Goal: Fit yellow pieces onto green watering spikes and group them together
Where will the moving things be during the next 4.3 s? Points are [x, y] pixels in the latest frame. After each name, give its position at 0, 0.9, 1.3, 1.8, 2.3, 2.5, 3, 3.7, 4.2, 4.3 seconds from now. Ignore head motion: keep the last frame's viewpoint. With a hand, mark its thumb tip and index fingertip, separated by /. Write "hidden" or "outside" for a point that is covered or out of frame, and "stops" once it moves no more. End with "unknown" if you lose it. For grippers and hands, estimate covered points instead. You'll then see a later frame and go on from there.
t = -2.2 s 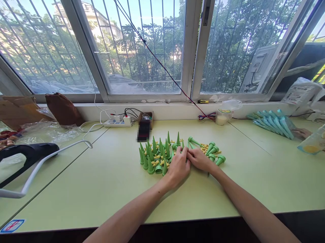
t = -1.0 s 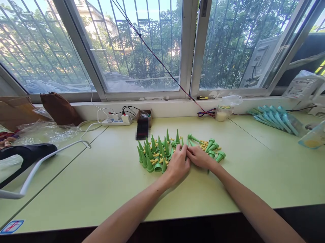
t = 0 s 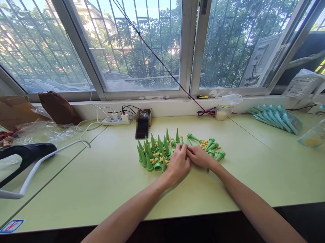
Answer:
left hand: [186, 157]/[190, 153] [186, 158]/[191, 153] [186, 157]/[191, 153] [187, 158]/[190, 153] [187, 159]/[191, 154] [187, 158]/[191, 153] [188, 154]/[191, 149] [187, 151]/[189, 146] stops

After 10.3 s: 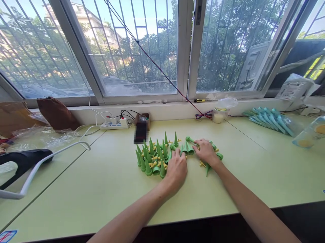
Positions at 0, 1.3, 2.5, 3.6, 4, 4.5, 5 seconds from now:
green watering spike: [189, 148] [190, 148] [181, 141] [182, 144] [184, 144] [185, 145] [181, 141]
left hand: [180, 161]/[186, 159] [191, 166]/[193, 170] [188, 148]/[186, 145] [190, 150]/[186, 149] [191, 150]/[187, 150] [192, 152]/[188, 152] [187, 147]/[186, 148]
right hand: [194, 145]/[193, 144] [190, 149]/[188, 145] [184, 152]/[183, 141] [193, 152]/[191, 152] [199, 161]/[196, 154] [199, 162]/[199, 160] [189, 150]/[191, 150]

